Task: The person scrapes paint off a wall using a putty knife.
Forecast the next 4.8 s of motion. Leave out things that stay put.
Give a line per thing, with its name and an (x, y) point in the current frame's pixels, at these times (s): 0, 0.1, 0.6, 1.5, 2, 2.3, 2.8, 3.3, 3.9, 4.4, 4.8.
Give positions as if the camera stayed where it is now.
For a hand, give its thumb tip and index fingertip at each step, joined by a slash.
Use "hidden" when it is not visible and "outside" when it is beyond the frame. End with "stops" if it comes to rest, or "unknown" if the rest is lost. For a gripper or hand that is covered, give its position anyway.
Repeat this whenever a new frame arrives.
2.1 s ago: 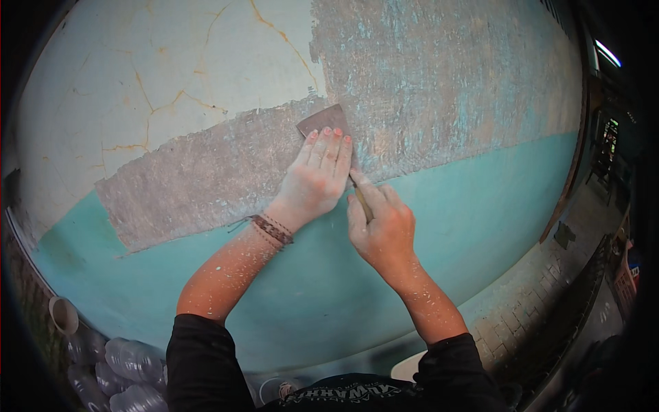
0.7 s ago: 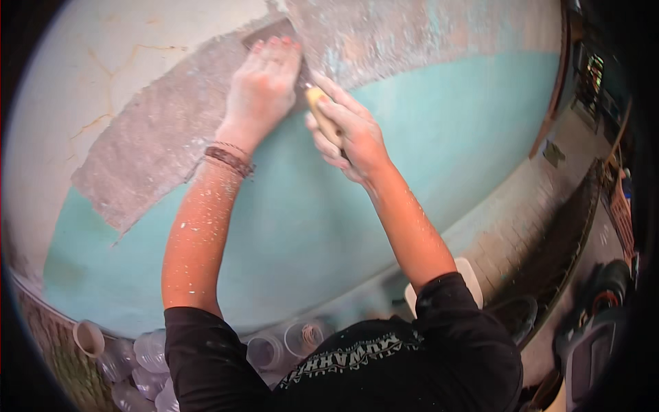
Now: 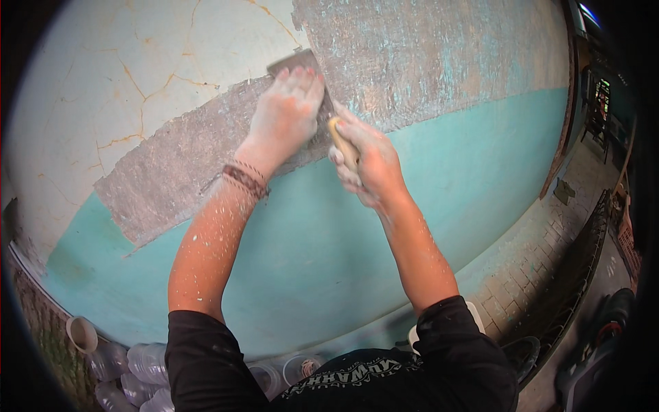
putty knife with wooden handle: (323, 107) (321, 94) (325, 101) (325, 109) (318, 80) (310, 47) (310, 40) (305, 28) (300, 16) (300, 4) (327, 113)
left hand: (303, 101)/(318, 72) (303, 97)/(316, 67) (303, 100)/(319, 68) (304, 104)/(316, 76) (298, 81)/(312, 52) (293, 54)/(305, 25) (291, 36)/(303, 9) (293, 21)/(304, 1) (291, 15)/outside outside (311, 112)/(319, 82)
right hand: (340, 123)/(332, 107) (342, 119)/(335, 102) (336, 112)/(330, 99) (340, 126)/(332, 110) (336, 100)/(328, 86) (329, 71)/(324, 58) (322, 44)/(319, 36) (314, 30)/(312, 24) (312, 19)/(308, 18) (310, 2)/(299, 12) (334, 130)/(330, 115)

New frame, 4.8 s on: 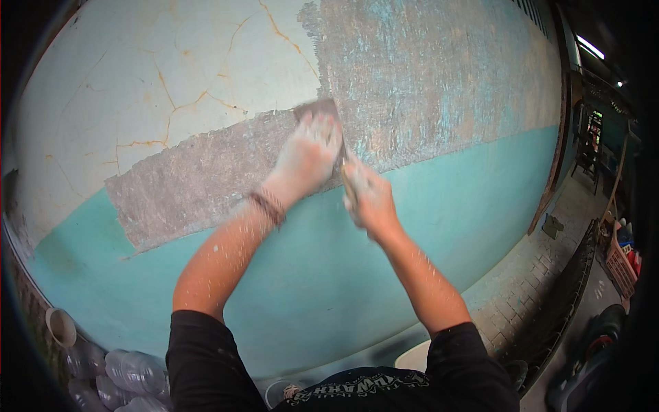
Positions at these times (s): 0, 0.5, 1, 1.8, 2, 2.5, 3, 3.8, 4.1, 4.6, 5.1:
putty knife with wooden handle: (339, 149) (333, 160) (333, 145) (333, 125) (334, 129) (331, 129) (325, 147) (325, 111) (324, 106) (319, 134) (318, 100)
left hand: (324, 147)/(334, 121) (320, 146)/(332, 124) (320, 148)/(329, 125) (324, 124)/(331, 102) (326, 122)/(335, 99) (324, 128)/(329, 104) (309, 128)/(325, 103) (315, 95)/(325, 74) (315, 88)/(325, 70) (307, 116)/(320, 94) (312, 94)/(321, 75)
right hand: (346, 165)/(342, 151) (344, 162)/(340, 151) (343, 168)/(339, 157) (345, 143)/(341, 133) (348, 140)/(342, 130) (344, 150)/(340, 140) (333, 142)/(330, 131) (335, 113)/(329, 104) (335, 103)/(328, 96) (324, 134)/(324, 123) (330, 114)/(325, 103)

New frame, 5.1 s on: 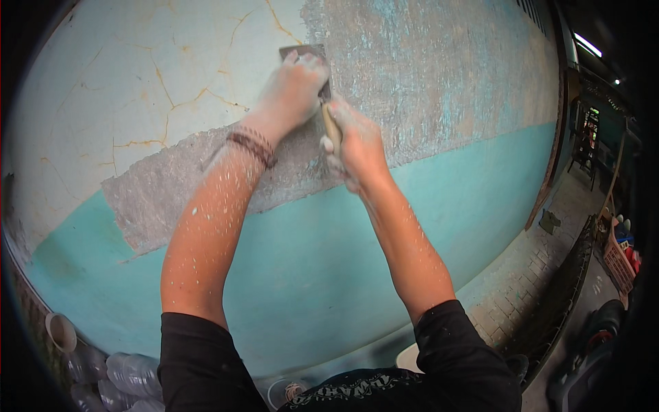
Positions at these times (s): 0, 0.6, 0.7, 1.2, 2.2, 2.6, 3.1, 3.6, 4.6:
putty knife with wooden handle: (321, 97) (329, 87) (329, 82) (320, 168) (327, 157) (324, 135) (321, 110) (311, 79) (309, 99)
left hand: (315, 91)/(324, 72) (317, 72)/(325, 58) (319, 67)/(329, 53) (311, 150)/(321, 124) (318, 143)/(323, 121) (310, 120)/(321, 96) (308, 94)/(322, 72) (299, 82)/(312, 64) (290, 81)/(304, 65)
right hand: (334, 111)/(328, 100) (343, 87)/(330, 79) (344, 82)/(331, 77) (327, 170)/(325, 154) (333, 164)/(331, 153) (331, 140)/(330, 129) (330, 115)/(326, 107) (327, 97)/(323, 85) (323, 97)/(313, 87)

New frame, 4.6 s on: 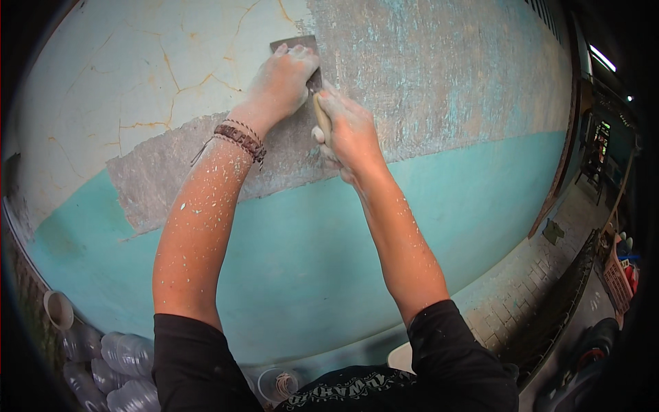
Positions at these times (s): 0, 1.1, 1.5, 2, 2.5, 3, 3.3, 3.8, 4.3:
putty knife with wooden handle: (312, 88) (310, 153) (306, 154) (301, 134) (304, 148) (337, 159) (343, 151) (329, 139) (309, 97)
left hand: (295, 69)/(309, 54) (296, 139)/(310, 115) (286, 132)/(303, 108) (288, 121)/(302, 95) (293, 135)/(304, 113) (327, 128)/(338, 108) (330, 127)/(340, 109) (319, 112)/(332, 92) (298, 88)/(316, 65)
right hand: (324, 85)/(316, 76) (319, 170)/(319, 155) (314, 161)/(314, 148) (313, 150)/(312, 136) (315, 169)/(313, 155) (345, 159)/(341, 147) (353, 160)/(346, 149) (335, 143)/(332, 130) (320, 124)/(321, 112)

